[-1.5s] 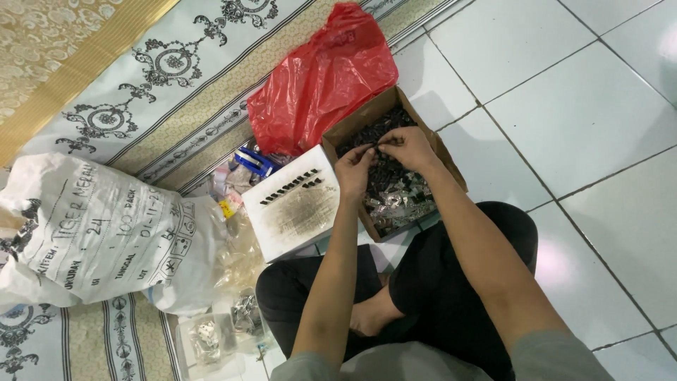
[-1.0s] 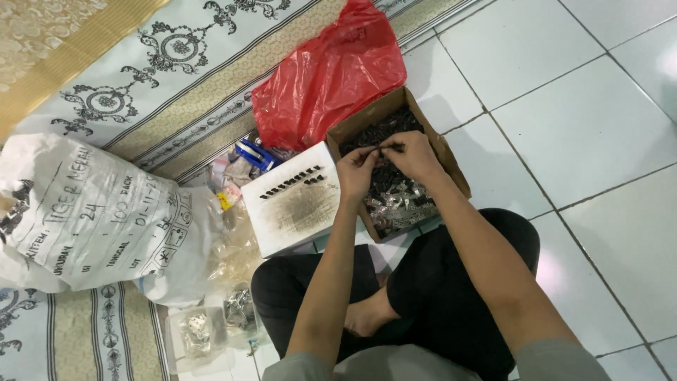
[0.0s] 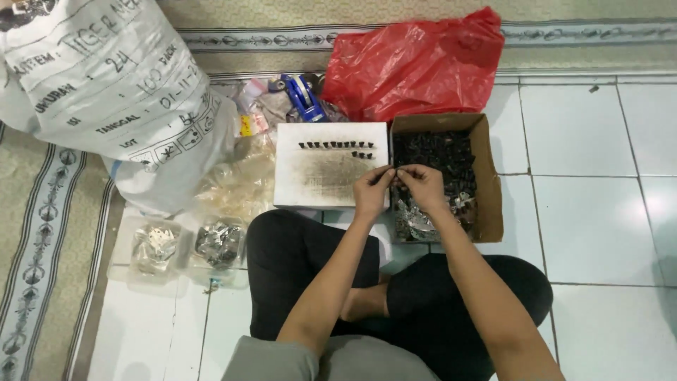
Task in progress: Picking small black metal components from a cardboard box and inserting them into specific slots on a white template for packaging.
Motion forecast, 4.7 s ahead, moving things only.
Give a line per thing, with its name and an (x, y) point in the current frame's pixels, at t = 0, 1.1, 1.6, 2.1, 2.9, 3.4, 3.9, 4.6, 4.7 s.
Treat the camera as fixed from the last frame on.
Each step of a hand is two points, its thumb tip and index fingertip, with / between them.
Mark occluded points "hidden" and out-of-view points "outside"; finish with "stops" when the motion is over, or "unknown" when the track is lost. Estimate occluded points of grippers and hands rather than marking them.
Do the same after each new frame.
small black metal clip: (397, 169) (343, 156) (343, 157) stops
small black metal clip: (377, 178) (336, 169) (336, 173) (385, 187) (405, 179) (416, 174) (412, 171) (410, 177) (409, 177)
left hand: (391, 169)/(389, 165) (340, 170)/(335, 154) (340, 172)/(334, 157) (391, 180)/(394, 171) (417, 186)/(418, 179) (426, 172)/(430, 170) (424, 171)/(427, 165) (424, 176)/(424, 173) (421, 175)/(422, 173)
right hand: (397, 172)/(398, 168) (348, 154)/(349, 155) (353, 155)/(349, 149) (453, 186)/(454, 180) (446, 180)/(443, 176) (438, 169)/(438, 168) (438, 193)/(438, 191) (437, 170)/(435, 168) (445, 173)/(445, 170)

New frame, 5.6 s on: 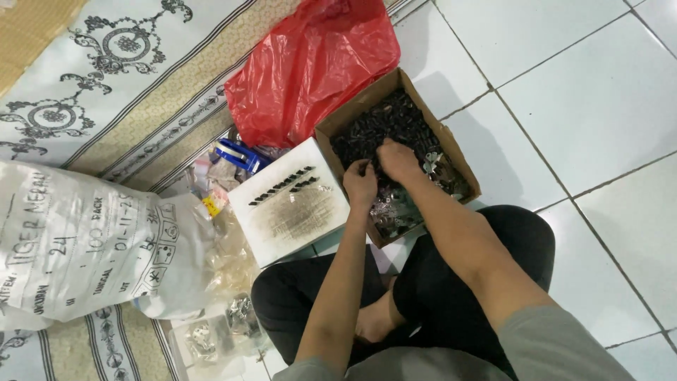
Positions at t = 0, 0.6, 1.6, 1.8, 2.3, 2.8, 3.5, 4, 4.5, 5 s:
small black metal clip: hidden (384, 142) (382, 139) (386, 147) (379, 149) stops
right hand: (385, 153)/(385, 154) (382, 147)/(380, 140) (377, 146)/(378, 138) (383, 152)/(384, 144) (377, 150)/(377, 145) (372, 153)/(370, 146) (368, 157)/(371, 156) (370, 150)/(370, 145) (381, 145)/(380, 146) (376, 152)/(376, 146)

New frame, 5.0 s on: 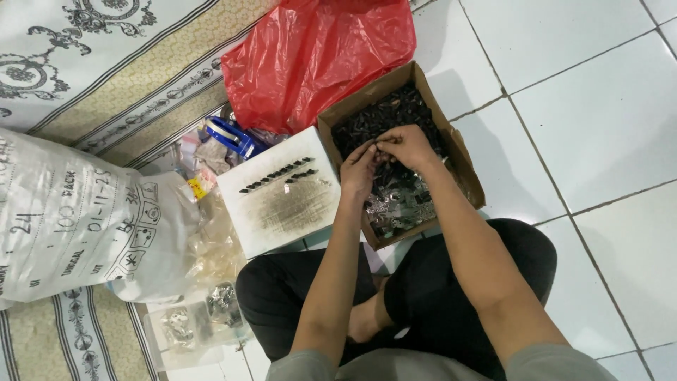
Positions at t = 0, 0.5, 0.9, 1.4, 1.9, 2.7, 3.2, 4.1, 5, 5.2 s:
small black metal clip: (378, 142) (378, 140) (379, 145) (381, 144) (381, 150) (396, 143) (396, 155) (367, 175) (350, 195) (337, 201)
small black metal clip: hidden hidden hidden hidden hidden (368, 153) (371, 157) (344, 189) (325, 212) (315, 211)
left hand: (375, 145)/(372, 140) (375, 145)/(373, 139) (377, 149)/(376, 144) (378, 147)/(377, 143) (379, 150)/(379, 148) (373, 155)/(374, 145) (373, 155)/(375, 146) (362, 189)/(357, 169) (340, 207)/(340, 196) (330, 206)/(330, 196)
right hand: (378, 145)/(378, 139) (380, 139)/(377, 136) (381, 146)/(379, 144) (383, 145)/(382, 142) (384, 149)/(384, 146) (396, 142)/(394, 135) (394, 160)/(393, 150) (371, 177)/(373, 171) (353, 195)/(356, 197) (336, 205)/(341, 199)

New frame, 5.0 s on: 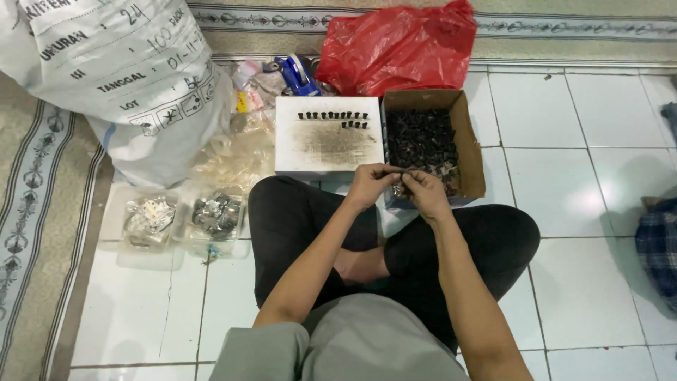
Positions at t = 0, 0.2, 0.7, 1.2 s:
small black metal clip: (404, 170) (391, 171) (361, 139) (340, 140)
small black metal clip: (382, 174) (369, 173) (328, 150) (328, 149)
left hand: (399, 173)/(400, 166) (385, 172)/(387, 166) (337, 142)/(338, 139) (331, 146)/(330, 136)
right hand: (402, 174)/(400, 178) (391, 173)/(392, 173) (354, 140)/(353, 136) (343, 142)/(345, 138)

